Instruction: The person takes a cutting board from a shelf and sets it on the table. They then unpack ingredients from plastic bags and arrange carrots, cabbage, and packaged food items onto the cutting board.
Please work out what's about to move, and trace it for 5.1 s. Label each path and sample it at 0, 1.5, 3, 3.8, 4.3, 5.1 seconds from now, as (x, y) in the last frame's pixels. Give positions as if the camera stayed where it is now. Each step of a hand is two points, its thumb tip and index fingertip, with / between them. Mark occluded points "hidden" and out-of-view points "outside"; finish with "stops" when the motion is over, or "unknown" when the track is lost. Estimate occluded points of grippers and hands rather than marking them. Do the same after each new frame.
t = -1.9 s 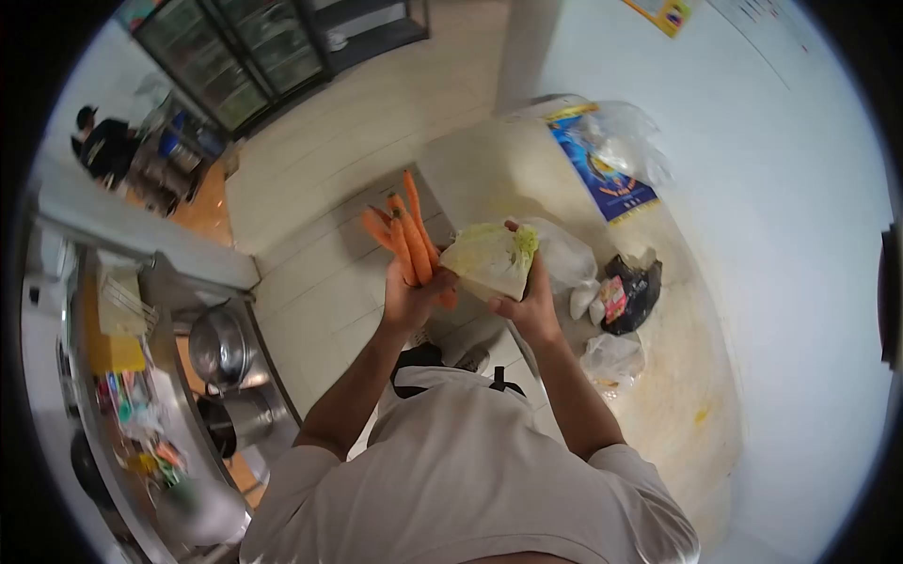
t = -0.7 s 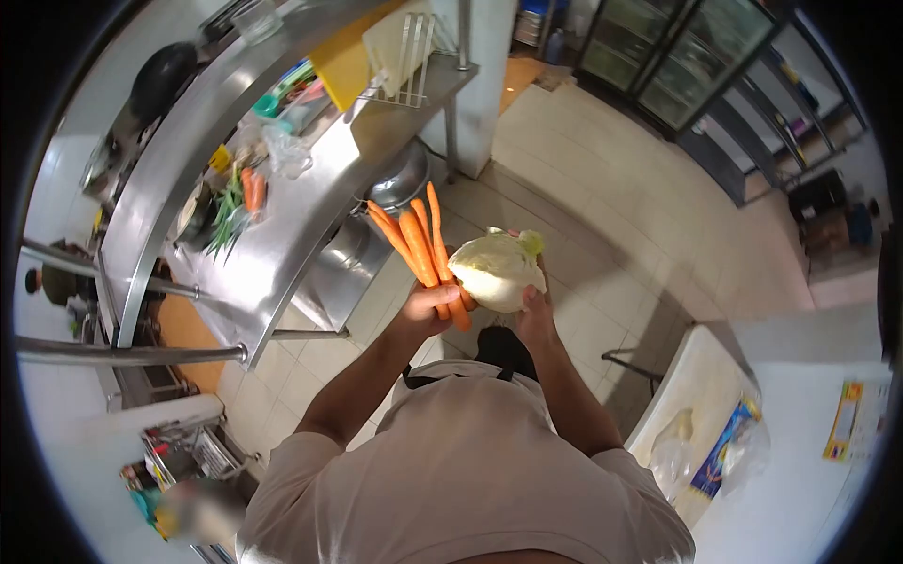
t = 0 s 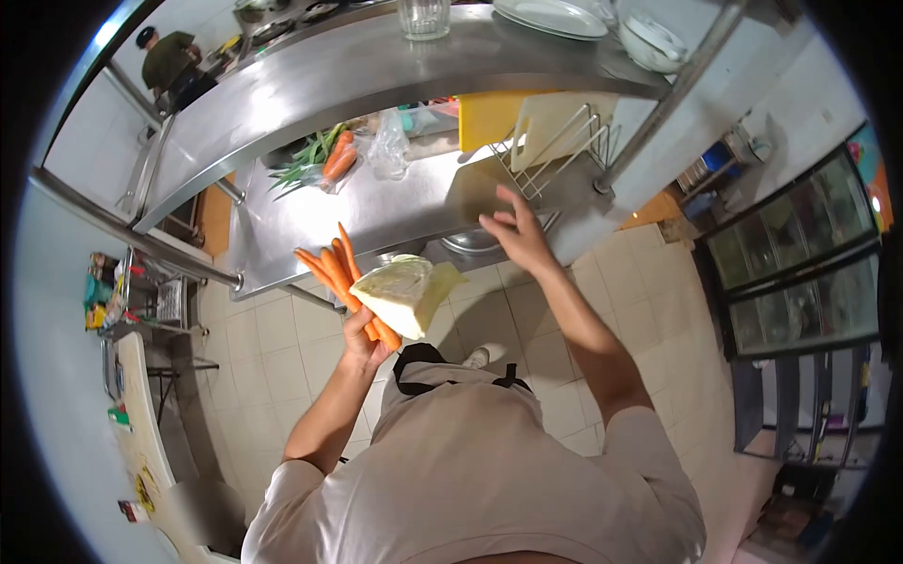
bunch of carrots: (347, 285) (254, 227) outside outside outside outside
cabbage wedge: (402, 293) (307, 234) outside outside outside outside
white cutting board: (553, 130) (446, 189) outside outside outside outside
left hand: (360, 308)/(383, 281) (268, 252)/(293, 218) outside outside outside outside
right hand: (483, 221)/(499, 189) (483, 179)/(475, 171) outside outside outside outside

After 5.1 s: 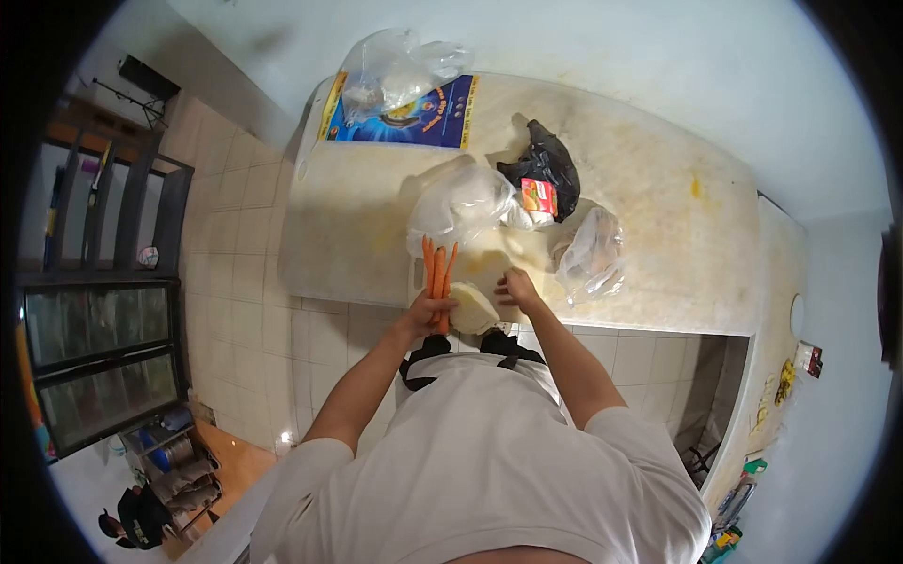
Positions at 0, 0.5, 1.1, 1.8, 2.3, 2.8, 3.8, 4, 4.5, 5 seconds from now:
bunch of carrots: (437, 279) (489, 265) (461, 267) (447, 271) (476, 266) (469, 254) (481, 267) (482, 271) (469, 269) (472, 272)
cabbage wedge: (471, 307) (503, 281) (497, 259) (488, 262) (532, 246) (529, 251) (533, 249) (533, 249) (531, 249) (509, 254)
white cutting board: (501, 275) (501, 275) (501, 275) (501, 275) (501, 275) (501, 275) (492, 293) (491, 290) (477, 286) (477, 286)
left hand: (455, 300)/(458, 287) (486, 294)/(484, 280) (457, 293)/(451, 280) (446, 301)/(433, 285) (456, 281)/(456, 263) (454, 274)/(451, 243) (468, 275)/(467, 259) (466, 274)/(457, 274) (459, 316)/(466, 286) (455, 281)/(463, 261)
right hand: (503, 266)/(498, 276) (507, 274)/(513, 270) (502, 271)/(522, 257) (484, 265)/(505, 257) (526, 256)/(548, 238) (522, 282)/(543, 254) (521, 312)/(535, 288) (527, 303)/(549, 282) (515, 279)/(550, 255) (511, 268)/(528, 242)

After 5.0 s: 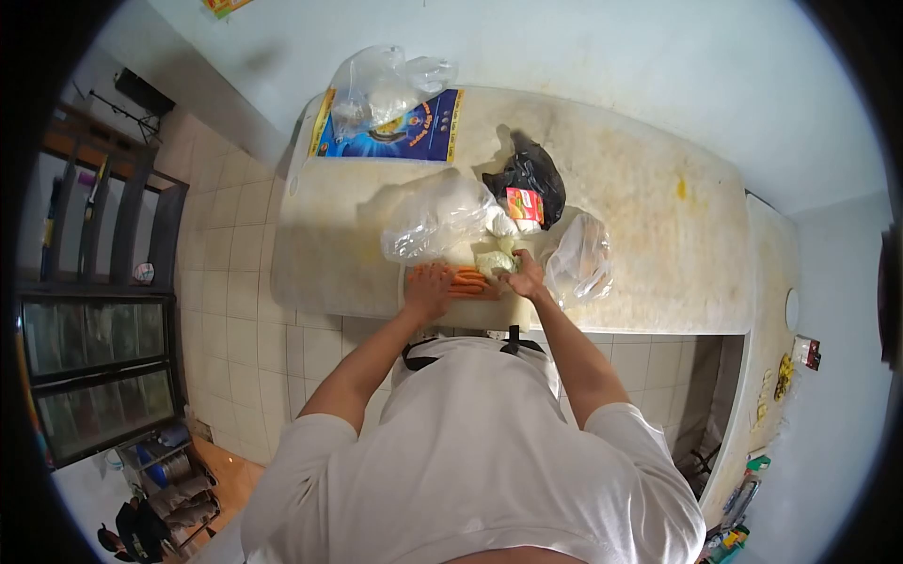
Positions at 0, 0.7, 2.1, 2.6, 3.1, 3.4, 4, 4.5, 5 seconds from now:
large clear plastic bag: (437, 216) (423, 199) (424, 219) (417, 213) (410, 218) (380, 217) (299, 243) (292, 280) (369, 250)
clear packet of beige food: hidden hidden hidden hidden hidden (415, 208) (404, 189) (421, 198) (428, 202)
left hand: (443, 290)/(451, 271) (407, 189)/(406, 184) (378, 244)/(383, 225) (389, 249)/(388, 222) (377, 257)/(364, 227) (385, 255)/(350, 223) (318, 284)/(314, 277) (296, 298)/(298, 280) (397, 282)/(395, 258)
right hand: (498, 276)/(515, 251) (472, 253)/(506, 215) (432, 240)/(440, 194) (430, 234)/(421, 228) (424, 212)/(428, 207) (398, 191)/(403, 182) (430, 135)/(421, 145) (439, 193)/(441, 194) (389, 295)/(382, 257)

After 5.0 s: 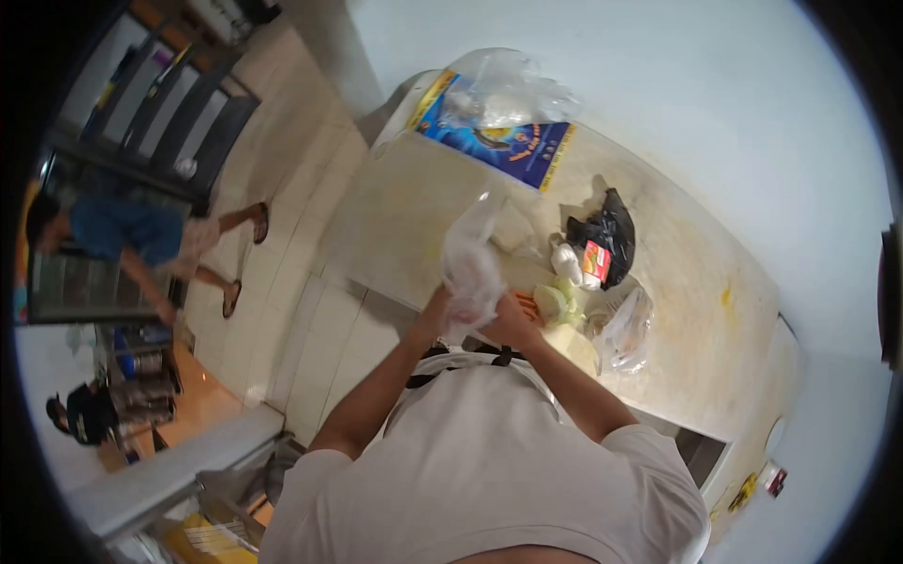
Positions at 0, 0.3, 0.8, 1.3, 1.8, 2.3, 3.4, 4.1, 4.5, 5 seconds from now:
bunch of carrots: (525, 305) (525, 305) (525, 305) (525, 305) (525, 305) (525, 305) (525, 305) (525, 305) (525, 305) (553, 318)
large clear plastic bag: (473, 268) (517, 288) (505, 273) (550, 246) (573, 197) (600, 165) (604, 150) stops
black plastic bag: (605, 233) (605, 233) (605, 233) (605, 233) (604, 223) (638, 181) (616, 210) stops
red seasoning sachets: (597, 261) (597, 261) (597, 261) (597, 261) (597, 261) (597, 261) hidden (536, 262) (581, 270) (583, 273)
small bag of white powder: (566, 261) (566, 261) (566, 261) (566, 261) (566, 261) (566, 261) (574, 252) (501, 283) (522, 258) (529, 262)
small bag of white powder: (588, 279) (588, 279) (588, 279) (588, 279) (588, 279) (588, 279) (596, 248) (532, 281) (547, 263) (552, 269)
left hand: (470, 297)/(473, 272) (490, 316)/(488, 273) (509, 260)/(517, 247) (558, 249)/(562, 232) (588, 198)/(576, 180) (617, 192)/(619, 181) (477, 305)/(477, 281) (510, 295)/(496, 270) (523, 280)/(511, 249) (499, 328)/(507, 301)
right hand: (465, 310)/(470, 271) (521, 290)/(516, 286) (514, 302)/(542, 284) (584, 255)/(606, 225) (618, 238)/(618, 237) (629, 209)/(636, 202) (588, 265)/(610, 240) (527, 298)/(548, 275) (547, 282)/(561, 253) (569, 316)/(597, 304)

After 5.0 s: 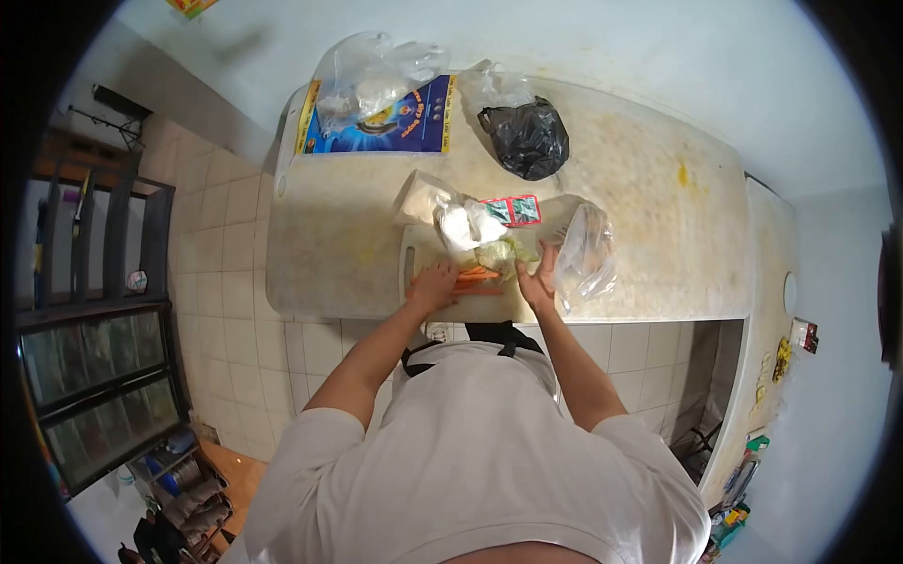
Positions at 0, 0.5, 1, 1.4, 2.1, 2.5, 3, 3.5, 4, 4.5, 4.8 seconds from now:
bunch of carrots: (473, 281) (457, 279) (403, 289) (361, 297) (285, 418) (288, 410) (269, 377) (302, 330) (318, 314) (378, 325) (364, 314)
cabbage wedge: (501, 255) (505, 250) (502, 272) (426, 278) (367, 335) (358, 337) (361, 338) (416, 336) (436, 360) (469, 342) (522, 316)
left hand: (455, 303)/(452, 273) (442, 303)/(440, 290) (404, 295)/(418, 281) (377, 313)/(372, 276) (287, 409)/(269, 401) (318, 403)/(283, 388) (282, 381)/(264, 360) (309, 344)/(310, 317) (342, 358)/(347, 317) (384, 381)/(398, 344) (371, 343)/(379, 297)
right hand: (516, 263)/(541, 239) (494, 256)/(529, 227) (506, 269)/(498, 263) (430, 284)/(426, 251) (389, 318)/(340, 327) (375, 325)/(328, 332) (386, 327)/(332, 325) (455, 316)/(358, 315) (495, 354)/(395, 327) (512, 340)/(447, 290) (583, 315)/(502, 265)

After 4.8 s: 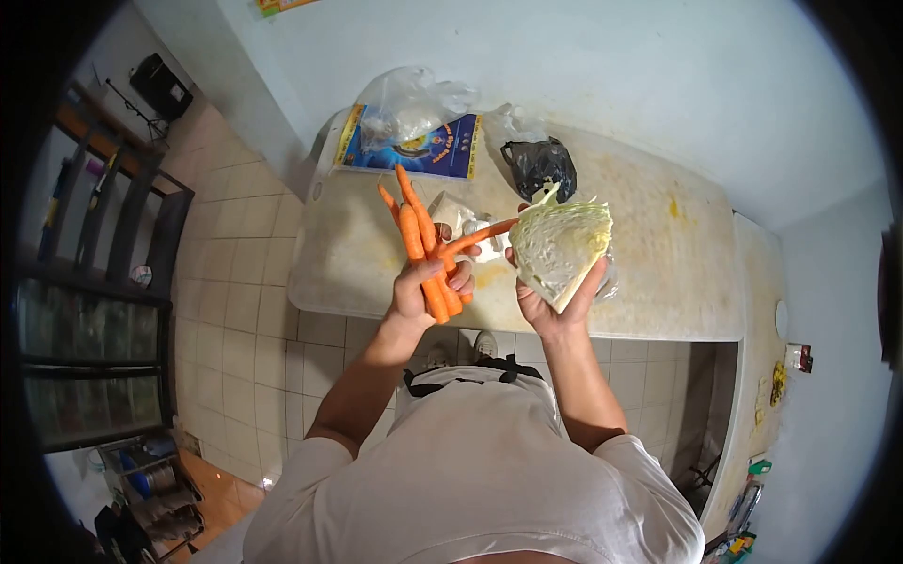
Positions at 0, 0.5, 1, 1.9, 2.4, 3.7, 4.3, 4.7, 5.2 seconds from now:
bunch of carrots: (426, 251) (430, 220) (450, 215) (460, 244) (460, 275) (473, 257) (471, 252) (454, 261) (450, 261)
cabbage wedge: (560, 248) (520, 291) (524, 286) (558, 280) (588, 264) (492, 280) (481, 271) (472, 284) (468, 280)
clear bag with brown contents: (605, 279) (605, 279) (605, 279) (605, 279) (605, 279) (605, 279) (589, 250) stops
left hand: (436, 265)/(445, 232) (452, 219)/(444, 203) (478, 233)/(466, 203) (466, 285)/(484, 249) (452, 317)/(471, 293) (480, 279)/(494, 277) (481, 283)/(460, 255) (475, 284)/(450, 261) (469, 283)/(438, 256)
right hand: (607, 238)/(546, 205) (563, 275)/(504, 259) (566, 267)/(506, 261) (602, 259)/(524, 241) (635, 247)/(567, 216) (499, 275)/(499, 275) (602, 279)/(608, 252) (605, 252)/(604, 242) (629, 242)/(630, 211)

